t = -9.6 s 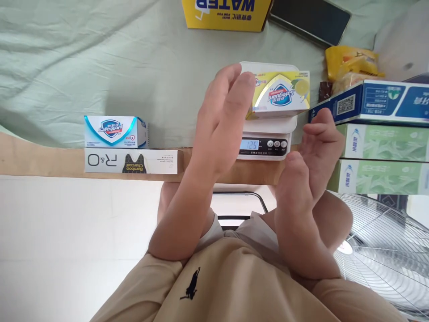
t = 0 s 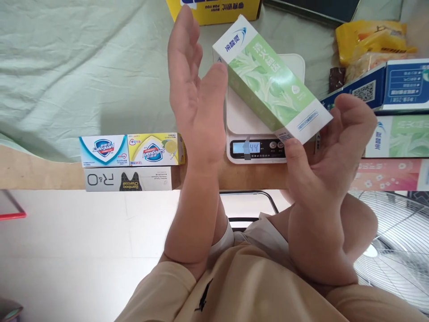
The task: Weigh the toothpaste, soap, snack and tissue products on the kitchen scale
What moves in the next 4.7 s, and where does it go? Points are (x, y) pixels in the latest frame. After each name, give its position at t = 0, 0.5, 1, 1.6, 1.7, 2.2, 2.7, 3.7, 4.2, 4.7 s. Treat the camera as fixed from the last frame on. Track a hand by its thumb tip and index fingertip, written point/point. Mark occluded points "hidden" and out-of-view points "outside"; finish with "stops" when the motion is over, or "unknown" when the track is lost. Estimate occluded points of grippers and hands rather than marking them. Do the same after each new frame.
green toothpaste box: hidden (270, 83) (106, 177) (96, 199) (102, 194) (119, 183) (121, 182) (118, 183) (111, 179) (111, 179)
pink toothpaste box: (389, 175) (389, 175) (389, 175) (389, 175) (389, 175) (389, 175) (389, 175) (389, 175) (389, 175) (379, 166)
left hand: (221, 59)/(206, 13) (161, 73)/(129, 5) unknown

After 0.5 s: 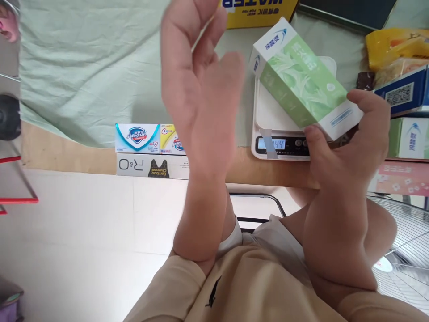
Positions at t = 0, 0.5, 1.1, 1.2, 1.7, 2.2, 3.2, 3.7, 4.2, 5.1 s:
green toothpaste box: (305, 80) (158, 154) (136, 178) (140, 174) (153, 167) (155, 166) (153, 167) (147, 164) stops
pink toothpaste box: (406, 177) (406, 177) (406, 177) (406, 177) (406, 177) (406, 177) (406, 177) (406, 177) (405, 170) (385, 188)
right hand: (298, 135)/(345, 93) (207, 205)/(206, 164) (190, 192)/(173, 161) (198, 191)/(188, 158) (203, 185)/(200, 154) (206, 188)/(208, 171) (208, 180)/(209, 179) (296, 223)/(288, 215) unknown

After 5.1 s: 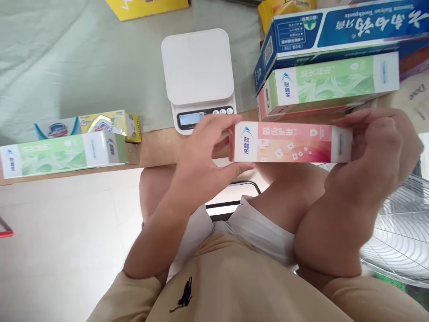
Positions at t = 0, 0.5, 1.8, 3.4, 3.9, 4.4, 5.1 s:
green toothpaste box: (62, 155) (62, 155) (62, 155) (62, 155) (62, 155) (62, 155) (49, 168)
pink toothpaste box: (292, 143) (204, 74) (142, 45) (135, 70) (73, 118) (91, 124) (45, 132)
left hand: (256, 166)/(248, 121) (127, 53)/outside (76, 58)/(82, 14) unknown
right hand: (365, 127)/(338, 122) (225, 137)/(222, 128) (231, 132)/(229, 103) (159, 126)/(159, 83) (90, 144)/(67, 114) (107, 133)/(87, 116) (87, 134)/(48, 99)

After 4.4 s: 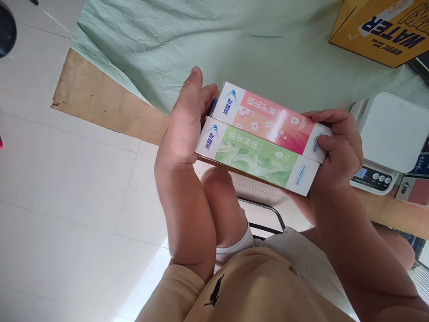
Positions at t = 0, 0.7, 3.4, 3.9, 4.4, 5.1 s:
green toothpaste box: (258, 157) (258, 158) hidden (255, 146) stops
pink toothpaste box: (273, 122) (271, 121) hidden (262, 110) stops
right hand: (313, 148)/(309, 125) (349, 158)/(343, 110) outside outside unknown

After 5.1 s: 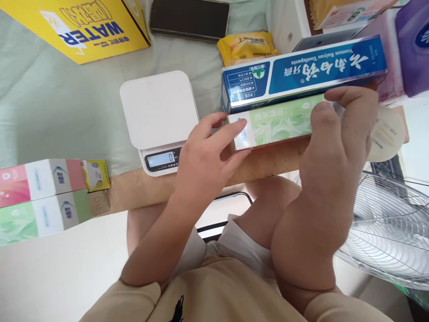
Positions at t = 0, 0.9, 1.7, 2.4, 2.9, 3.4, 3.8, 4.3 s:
green toothpaste box: (285, 122) (201, 169) (142, 114) (128, 111) stops
left hand: (246, 154)/(246, 126) (148, 219)/(122, 134) unknown
right hand: (322, 109)/(320, 96) (252, 159)/(243, 148) (169, 156)/(161, 139) (154, 153)/(151, 120) (118, 115)/(117, 100) (160, 228)/(158, 219) (244, 251)/(249, 263) (236, 224)/(246, 227)

